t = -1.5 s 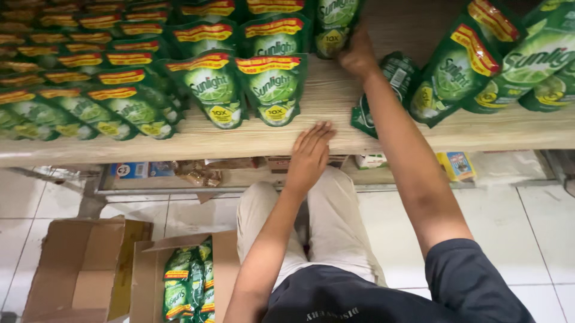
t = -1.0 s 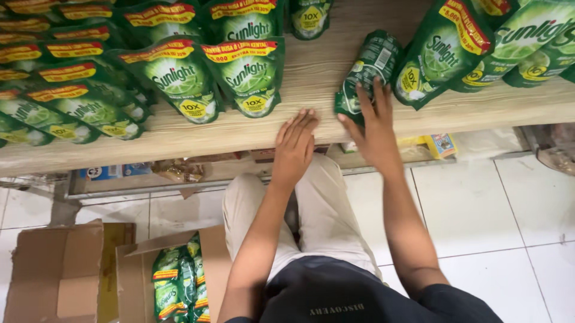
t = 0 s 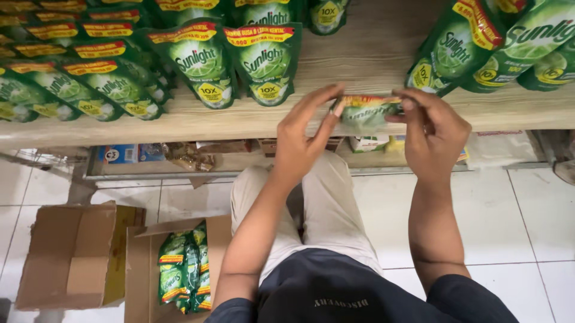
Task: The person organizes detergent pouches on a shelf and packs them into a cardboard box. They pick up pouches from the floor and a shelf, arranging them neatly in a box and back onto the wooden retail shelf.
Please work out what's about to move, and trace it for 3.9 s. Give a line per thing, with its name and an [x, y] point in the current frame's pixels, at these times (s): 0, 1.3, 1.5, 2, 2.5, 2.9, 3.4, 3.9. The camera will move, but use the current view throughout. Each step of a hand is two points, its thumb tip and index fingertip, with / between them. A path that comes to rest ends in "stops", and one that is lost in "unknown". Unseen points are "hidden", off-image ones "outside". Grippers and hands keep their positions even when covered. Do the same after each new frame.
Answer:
small green Sunlight pouch: [367, 112] [366, 65] [357, 54] [337, 7] [338, 3] outside stops
small green Sunlight pouch: [450, 52] [450, 52] [450, 52] [450, 52] [450, 52] [454, 48] [405, 63] [354, 39]
left hand: [332, 114]/[334, 89] [332, 89]/[327, 71] [325, 98]/[319, 72] [328, 104]/[330, 88] [329, 106]/[331, 91] [326, 107]/[330, 91] [326, 108]/[328, 92] [328, 113]/[331, 98]
right hand: [407, 98]/[400, 89] [341, 111]/[391, 69] [336, 90]/[373, 67] [323, 47]/[356, 11] [324, 48]/[358, 8] [427, 73]/[467, 63] [381, 103]/[417, 71] [333, 79]/[366, 46]

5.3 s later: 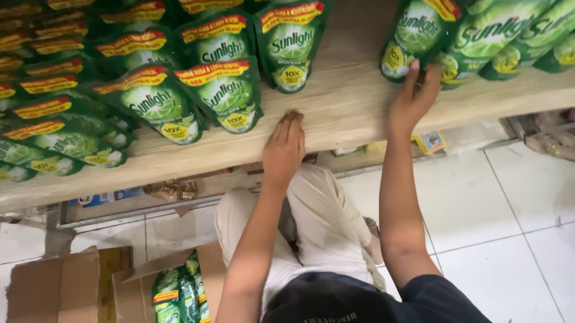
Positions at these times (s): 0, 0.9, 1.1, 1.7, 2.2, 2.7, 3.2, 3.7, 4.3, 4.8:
small green Sunlight pouch: [418, 33] [378, 51] [359, 70] [301, 85] [289, 76] stops
large green Sunlight pouch: [485, 33] [485, 33] [485, 33] [485, 33] [485, 33] [483, 35] [478, 42] [564, 66] [557, 47] [550, 38]
left hand: [298, 126]/[299, 115] [290, 125]/[290, 114] [293, 129]/[292, 117] [296, 130]/[273, 109] [294, 128]/[273, 107] [357, 139]/[361, 123] [366, 131]/[366, 116] stops
right hand: [417, 63]/[420, 65] [394, 71]/[391, 78] [372, 78]/[375, 86] [298, 115]/[311, 91] [322, 108]/[341, 75] [425, 70]/[512, 47] [431, 71]/[508, 47] [497, 88]/outside [490, 63]/outside [490, 55]/outside

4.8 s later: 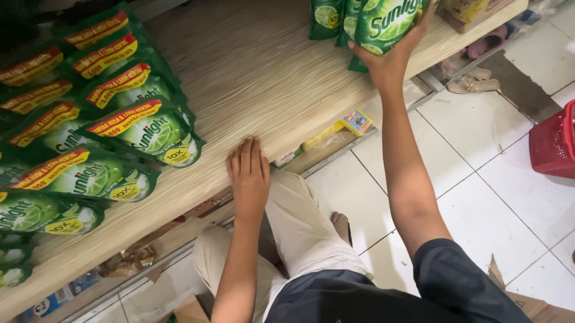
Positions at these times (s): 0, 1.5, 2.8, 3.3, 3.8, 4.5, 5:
small green Sunlight pouch: hidden hidden outside outside outside outside [188, 309]
left hand: [262, 154]/[256, 138] [202, 295]/[182, 289] [188, 308]/[179, 310] outside outside [185, 321]/[191, 316] outside
right hand: [352, 46]/[429, 5] [209, 292]/[175, 285] [205, 305]/[177, 302] [203, 306]/[203, 298] [186, 309]/[180, 306] [203, 311]/[185, 319] [207, 283]/[204, 276]

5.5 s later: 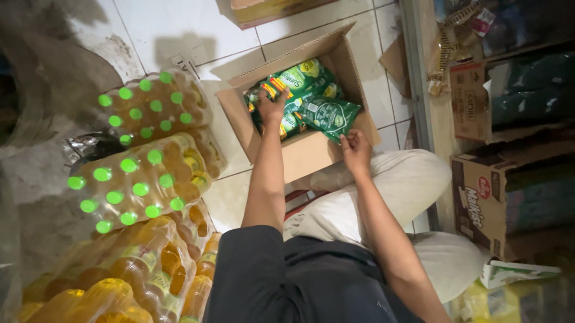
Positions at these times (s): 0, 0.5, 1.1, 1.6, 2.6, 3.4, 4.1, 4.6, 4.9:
small green Sunlight pouch: [329, 117] [328, 129] [431, 209] outside outside outside stops
small green Sunlight pouch: hidden [296, 86] [459, 163] outside hidden hidden hidden outside outside
small green Sunlight pouch: hidden [295, 97] [419, 172] outside outside outside outside outside outside
left hand: [289, 89]/[262, 87] [288, 97]/[285, 97] [377, 142]/[383, 139] outside outside outside outside outside outside
right hand: [341, 135]/[347, 132] [339, 147]/[343, 148] [432, 227]/[437, 230] outside outside outside outside outside outside

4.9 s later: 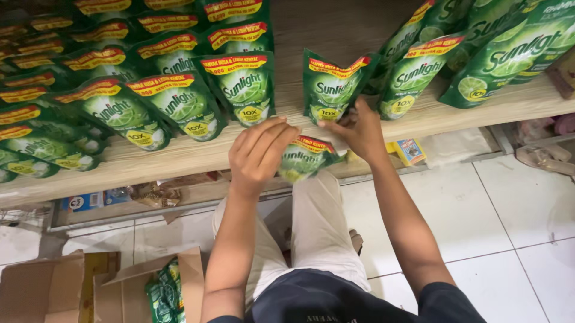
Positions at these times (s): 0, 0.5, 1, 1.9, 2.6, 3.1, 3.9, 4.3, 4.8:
small green Sunlight pouch: [415, 76] [415, 76] [415, 76] [415, 76] [415, 76] [415, 76] [415, 76] [408, 83] [324, 68]
small green Sunlight pouch: [333, 87] [307, 37] [298, 20] [285, 46] [285, 46] [285, 46] hidden hidden hidden
small green Sunlight pouch: [304, 158] [278, 167] [263, 171] [284, 143] [295, 108] [298, 57] [285, 31] stops
left hand: [290, 136]/[294, 127] [270, 147]/[279, 133] [273, 144]/[282, 132] [290, 95]/[299, 85] [291, 106]/[297, 88] [282, 155]/[280, 136] stops
right hand: [322, 123]/[340, 102] [307, 72]/[324, 50] [295, 55]/[309, 30] [323, 143]/[324, 136] [306, 133]/[347, 99] [301, 89]/[331, 56] [331, 114]/[350, 91] [378, 115]/[408, 83] [310, 104]/[334, 76]

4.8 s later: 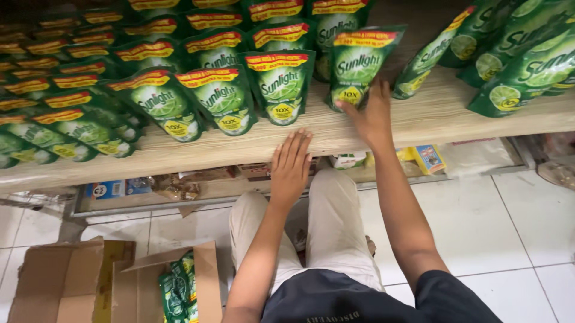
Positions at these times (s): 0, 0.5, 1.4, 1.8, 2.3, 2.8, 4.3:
small green Sunlight pouch: [429, 56] [429, 56] [377, 90] [345, 78] [348, 81] hidden hidden
small green Sunlight pouch: [358, 66] [339, 51] [336, 46] [336, 46] hidden hidden hidden
bunch of green Sunlight pouches: hidden hidden hidden hidden hidden [147, 314] [164, 302]
left hand: [309, 156]/[306, 134] [310, 155]/[308, 133] [310, 155]/[308, 135] [310, 155]/[308, 135] [311, 155]/[306, 132] [222, 253]/[214, 241] [199, 307]/[172, 305]
right hand: [338, 103]/[365, 75] [324, 91]/[350, 64] [371, 119]/[375, 101] [349, 107]/[353, 89] [352, 113]/[380, 89] [234, 241]/[226, 222] [197, 303]/[182, 309]

